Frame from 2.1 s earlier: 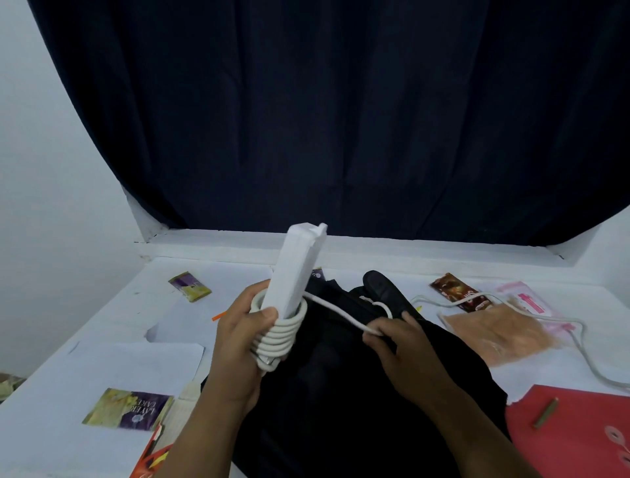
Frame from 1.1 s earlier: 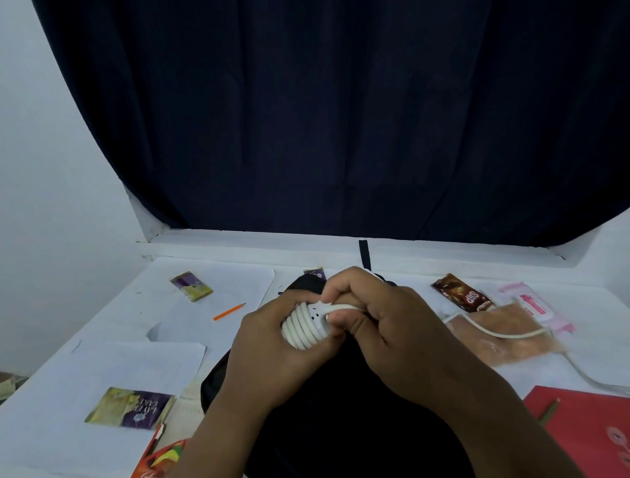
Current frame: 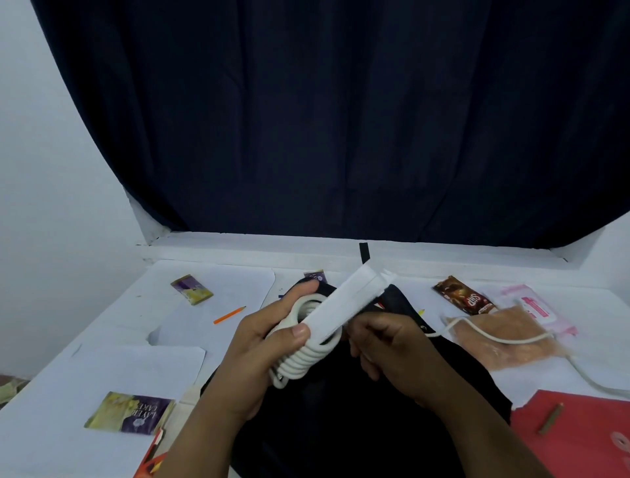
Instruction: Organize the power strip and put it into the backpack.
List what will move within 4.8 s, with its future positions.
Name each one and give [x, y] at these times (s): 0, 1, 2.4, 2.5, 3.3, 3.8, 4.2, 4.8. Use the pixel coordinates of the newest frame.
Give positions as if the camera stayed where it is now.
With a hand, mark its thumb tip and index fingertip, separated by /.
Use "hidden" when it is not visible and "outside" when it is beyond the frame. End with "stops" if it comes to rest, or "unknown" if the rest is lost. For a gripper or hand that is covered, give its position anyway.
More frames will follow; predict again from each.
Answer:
white power strip with cord: [323, 323] [310, 301] [325, 318] [323, 319] [315, 307] [315, 317] [329, 329] [306, 306]
left hand: [306, 335]/[320, 285] [326, 323]/[307, 288] [313, 335]/[320, 284] [312, 334]/[318, 295] [331, 332]/[313, 292] [330, 337]/[307, 304] [341, 357]/[330, 315] [313, 313]/[301, 269]
right hand: [348, 326]/[346, 348] [355, 286]/[344, 294] [354, 320]/[348, 329] [353, 322]/[354, 338] [354, 306]/[342, 319] [362, 311]/[360, 295] [385, 300]/[386, 300] [376, 322]/[372, 326]

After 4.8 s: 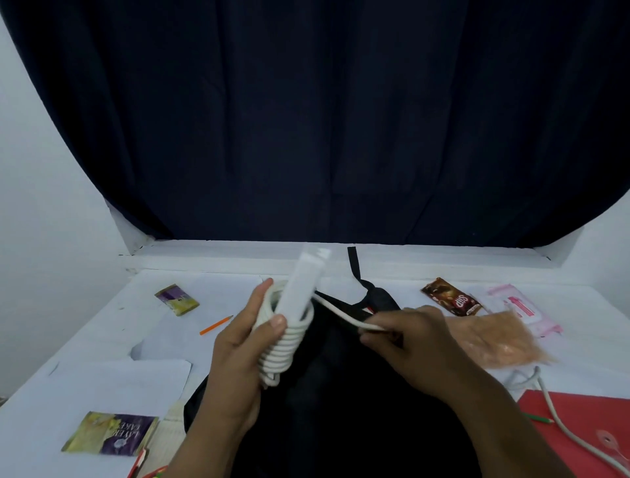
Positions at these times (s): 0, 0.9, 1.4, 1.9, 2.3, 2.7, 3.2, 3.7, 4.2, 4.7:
white power strip with cord: [290, 317] [311, 335] [309, 332] [314, 328] [315, 335] [307, 349] [298, 350] [297, 338] [297, 328] [295, 346]
left hand: [295, 327]/[284, 279] [336, 366]/[318, 316] [326, 355]/[309, 323] [313, 336]/[311, 291] [327, 332]/[325, 299] [314, 326]/[320, 315] [289, 310]/[301, 325] [305, 314]/[301, 294] [329, 339]/[306, 308] [322, 351]/[309, 324]
right hand: [362, 331]/[359, 335] [347, 301]/[334, 298] [352, 296]/[345, 293] [353, 309]/[341, 302] [327, 334]/[326, 302] [326, 329]/[314, 306] [332, 348]/[329, 326] [362, 320]/[358, 322] [324, 333]/[318, 334] [370, 314]/[372, 307]

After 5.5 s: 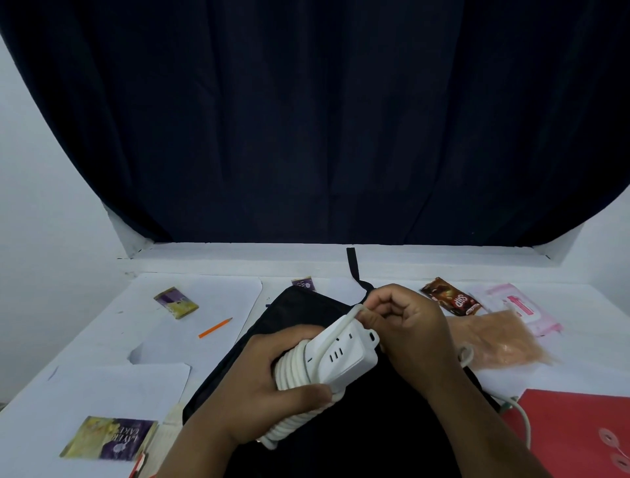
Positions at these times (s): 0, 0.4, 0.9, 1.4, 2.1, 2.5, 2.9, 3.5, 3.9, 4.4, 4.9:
white power strip with cord: [313, 375] [316, 358] [283, 334] [298, 334] [297, 356] [315, 368] [314, 354] [294, 331] [297, 329] [276, 330] [311, 378]
left hand: [333, 386]/[336, 339] [334, 359]/[322, 293] [292, 311]/[279, 298] [330, 353]/[306, 308] [327, 360]/[319, 328] [330, 359]/[333, 313] [329, 341]/[327, 306] [317, 325]/[295, 295] [334, 350]/[300, 303] [306, 329]/[283, 310] [337, 384]/[340, 335]
right hand: [355, 311]/[363, 313] [349, 338]/[343, 332] [381, 341]/[375, 341] [338, 330]/[328, 340] [375, 315]/[381, 311] [348, 335]/[359, 345] [356, 344]/[356, 343] [363, 324]/[353, 329] [329, 339]/[319, 344] [351, 360]/[354, 362] [364, 312]/[369, 317]

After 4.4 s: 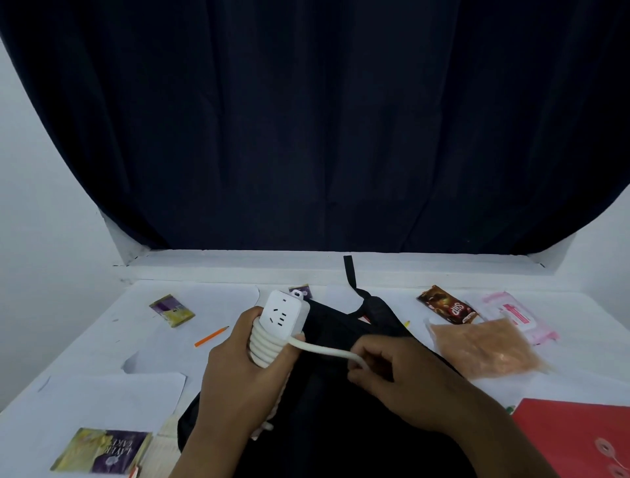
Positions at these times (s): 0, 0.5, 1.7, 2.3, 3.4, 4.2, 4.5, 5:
white power strip with cord: [273, 340] [308, 389] [283, 343] [286, 351] [325, 383] [306, 389] [309, 391] [362, 401]
left hand: [303, 339]/[280, 319] [334, 395]/[337, 345] [309, 335]/[290, 306] [322, 354]/[290, 329] [366, 415]/[341, 353] [322, 360]/[315, 341] [323, 352]/[320, 337] [357, 361]/[359, 340]
right hand: [348, 371]/[351, 372] [361, 322]/[366, 327] [344, 354]/[346, 353] [323, 381]/[313, 343] [344, 308]/[349, 321] [343, 330]/[333, 327] [326, 366]/[331, 328] [387, 365]/[379, 326]

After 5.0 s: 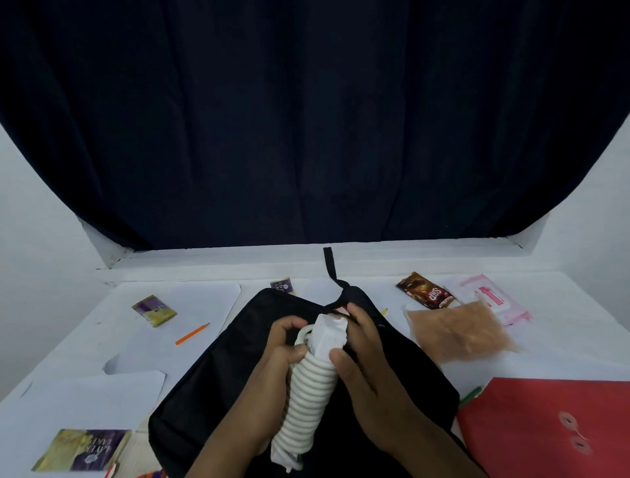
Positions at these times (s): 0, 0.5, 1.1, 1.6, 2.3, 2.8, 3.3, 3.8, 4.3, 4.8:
white power strip with cord: [309, 389] [406, 414] [443, 461] [509, 454] [504, 420] [438, 425] [344, 471] outside outside [274, 439]
black backpack: [335, 404] [335, 404] [335, 404] [335, 404] [364, 434] [339, 423] [383, 410] [363, 418] [358, 416] [340, 413]
left hand: [306, 351]/[315, 330] [416, 373]/[403, 348] [445, 409]/[444, 418] [497, 432]/[514, 403] [354, 436]/[376, 425] outside/[305, 408] [295, 392]/[294, 328] [267, 408]/[267, 343] [268, 416]/[268, 350] [240, 408]/[240, 344]
right hand: [330, 353]/[325, 315] [429, 370]/[416, 326] [461, 406]/[456, 381] [549, 398]/[511, 396] [514, 355]/[490, 376] [441, 356]/[419, 374] [306, 398]/[303, 434] [283, 459]/[295, 440] outside/[283, 446] outside/[264, 425]

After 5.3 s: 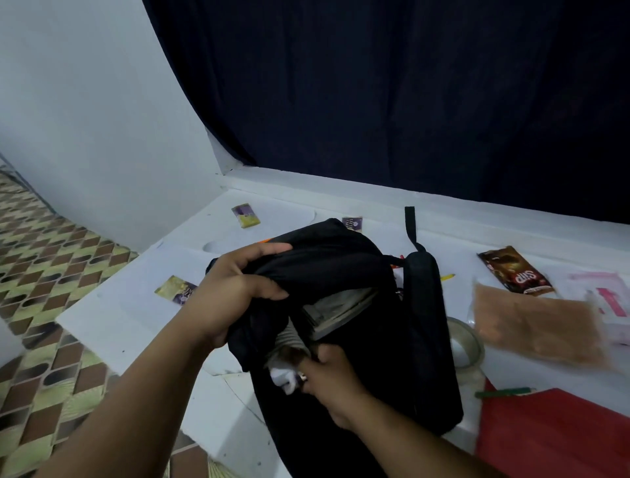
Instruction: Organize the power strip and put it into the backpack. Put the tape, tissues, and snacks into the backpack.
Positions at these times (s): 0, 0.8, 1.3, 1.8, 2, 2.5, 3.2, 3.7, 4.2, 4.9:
white power strip with cord: [286, 363] [285, 332] hidden hidden hidden hidden hidden hidden hidden hidden
black backpack: [345, 330] [336, 342] [332, 348] [334, 359] [338, 362] [332, 384] [276, 351] [270, 347] [276, 349] [319, 337]
roll of clear tape: [461, 348] [461, 348] [461, 348] [461, 348] [482, 362] [383, 366] [251, 387] hidden hidden hidden
left hand: [281, 300]/[294, 252] [266, 315]/[279, 268] [285, 352]/[291, 307] [317, 396]/[311, 348] [322, 397]/[312, 350] [280, 308]/[287, 290] [279, 300]/[287, 298] [278, 337]/[296, 293] [263, 308]/[250, 276] [380, 380]/[375, 310]
right hand: [281, 353]/[283, 360] [311, 347]/[309, 349] [303, 372]/[318, 362] [461, 410]/[442, 359] [487, 400]/[459, 358] [397, 395]/[388, 371] [274, 402]/[278, 354] [317, 408]/[315, 407] [402, 357]/[396, 352] [472, 341]/[503, 307]

